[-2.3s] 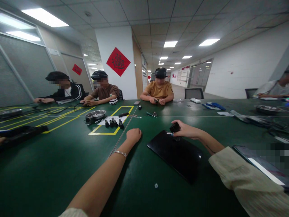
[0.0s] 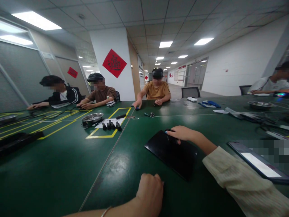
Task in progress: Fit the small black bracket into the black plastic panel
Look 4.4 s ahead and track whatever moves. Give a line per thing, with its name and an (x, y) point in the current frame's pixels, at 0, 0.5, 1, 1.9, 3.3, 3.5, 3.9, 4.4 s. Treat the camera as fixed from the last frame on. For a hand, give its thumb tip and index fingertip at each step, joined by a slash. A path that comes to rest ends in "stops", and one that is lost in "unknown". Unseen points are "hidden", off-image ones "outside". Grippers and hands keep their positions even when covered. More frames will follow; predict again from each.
glossy black plastic panel: (172, 153) (174, 148) (170, 140) (163, 145) (166, 145) stops
small black bracket: (169, 132) (175, 133) (175, 137) (176, 144) hidden hidden hidden hidden
left hand: (160, 188)/(158, 189) (152, 135)/(151, 142) (144, 129)/(147, 135) (147, 131)/(149, 139) (154, 136)/(154, 141) (154, 137)/(155, 145) (156, 139)/(156, 144) (157, 139)/(157, 148)
right hand: (166, 133)/(172, 139) (171, 125)/(176, 138) (177, 131)/(174, 136) (174, 138)/(169, 142) stops

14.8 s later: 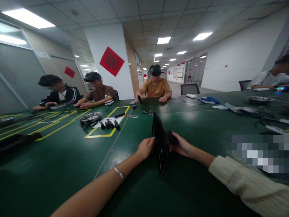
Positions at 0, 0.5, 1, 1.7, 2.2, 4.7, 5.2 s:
glossy black plastic panel: (160, 144) (161, 144) (161, 144) (160, 144) (161, 144) (153, 154) (154, 155)
small black bracket: (173, 139) (173, 139) (173, 138) (173, 138) (173, 139) (165, 136) (162, 137)
right hand: (171, 134)/(166, 140) (171, 134)/(166, 141) (171, 134)/(165, 140) (171, 133)/(166, 140) (171, 133)/(166, 140) (163, 145)/(160, 140) (162, 146)/(160, 140)

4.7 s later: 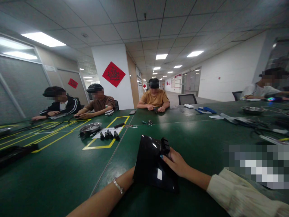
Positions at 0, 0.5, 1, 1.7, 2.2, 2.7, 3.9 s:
glossy black plastic panel: (154, 165) (155, 166) (155, 169) (154, 167) (153, 167) (155, 165) (179, 143)
small black bracket: (164, 147) (162, 147) (159, 149) (159, 150) (158, 150) (157, 149) (176, 133)
right hand: (163, 156)/(160, 151) (162, 158)/(160, 151) (162, 161)/(158, 150) (162, 162)/(158, 152) (160, 166)/(159, 156) (140, 184)/(139, 168) (165, 154)/(162, 142)

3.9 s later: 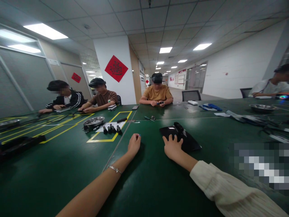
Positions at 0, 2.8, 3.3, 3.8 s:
glossy black plastic panel: (182, 139) hidden (229, 134) (229, 134)
small black bracket: (179, 129) hidden (242, 124) hidden

